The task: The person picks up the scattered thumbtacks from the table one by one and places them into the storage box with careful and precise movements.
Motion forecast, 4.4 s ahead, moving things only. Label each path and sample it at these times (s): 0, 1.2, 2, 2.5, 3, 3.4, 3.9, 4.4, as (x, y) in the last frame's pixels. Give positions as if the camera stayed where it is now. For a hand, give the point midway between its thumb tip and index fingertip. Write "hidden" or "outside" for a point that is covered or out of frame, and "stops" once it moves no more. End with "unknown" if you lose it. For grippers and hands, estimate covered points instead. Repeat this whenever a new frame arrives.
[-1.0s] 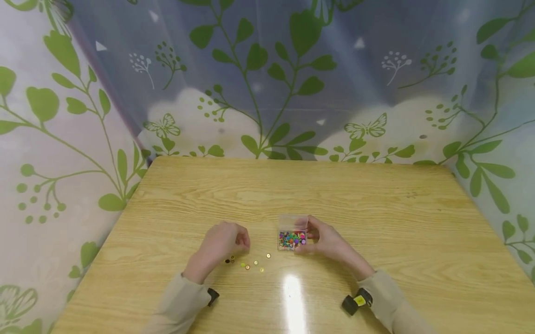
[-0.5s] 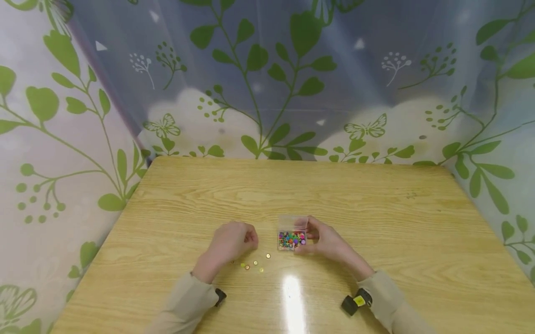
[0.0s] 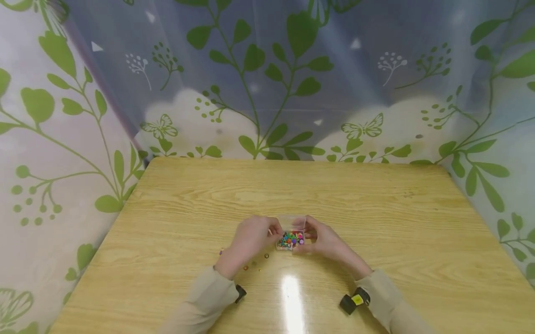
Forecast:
small thumbtack: hidden (238, 244) (283, 233) hidden hidden hidden hidden hidden
small thumbtack: hidden hidden hidden hidden (223, 248) (228, 241) (270, 238) hidden
left hand: (281, 234) (241, 239) (283, 231) (249, 228) (226, 243) (230, 237) (271, 234) (267, 230)

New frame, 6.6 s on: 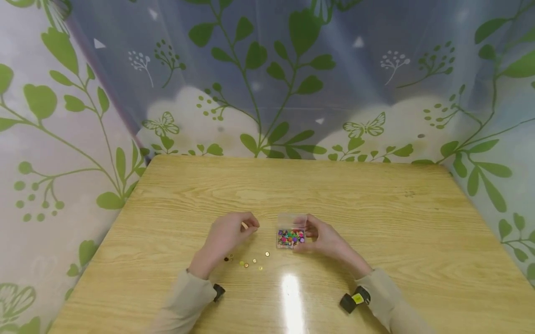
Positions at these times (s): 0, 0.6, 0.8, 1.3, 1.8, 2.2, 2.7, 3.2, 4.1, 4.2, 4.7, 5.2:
gold thumbtack: (254, 261) (254, 261) (254, 261) (254, 261) (254, 261) (253, 259) (254, 245) (279, 232) hidden hidden hidden hidden
gold thumbtack: (267, 253) (267, 253) (267, 253) (267, 253) (267, 253) (267, 253) (267, 253) (267, 253) (268, 253) (269, 251) (282, 237) hidden
purple thumbtack: hidden (230, 251) (234, 243) (275, 232) hidden hidden hidden hidden hidden hidden hidden hidden
left hand: (258, 226) (232, 245) (238, 238) (276, 231) (270, 231) (255, 251) (257, 244) (280, 232) (269, 248) (269, 246) (283, 235) (281, 236)

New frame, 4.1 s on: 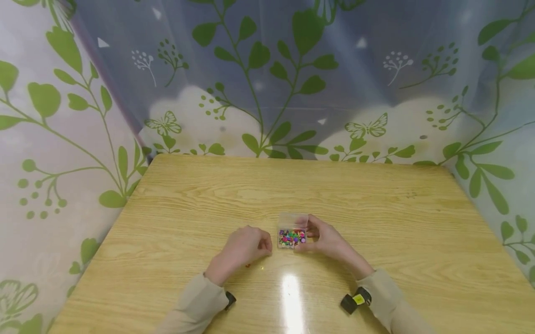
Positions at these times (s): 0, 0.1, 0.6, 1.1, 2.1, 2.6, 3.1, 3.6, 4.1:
gold thumbtack: (269, 252) (270, 251) (284, 237) hidden hidden hidden hidden hidden hidden
gold thumbtack: (262, 268) (262, 268) (262, 268) (262, 268) (265, 267) (277, 247) (287, 230) hidden hidden
left hand: (270, 248) (270, 246) (284, 235) (283, 236) (267, 260) (279, 245) (287, 228) (251, 255) (250, 259)

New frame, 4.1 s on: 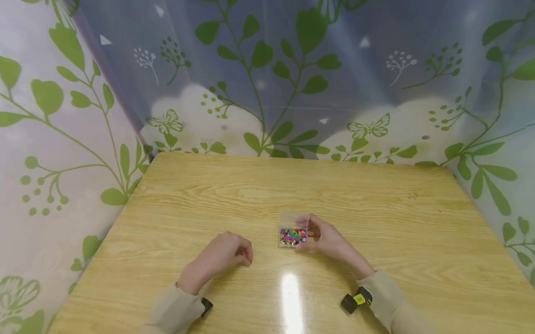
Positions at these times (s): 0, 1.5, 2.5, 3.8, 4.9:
black thumbtack: hidden hidden (229, 258) (287, 230) hidden
left hand: (251, 258) (270, 220) (234, 251) (287, 226) (248, 242)

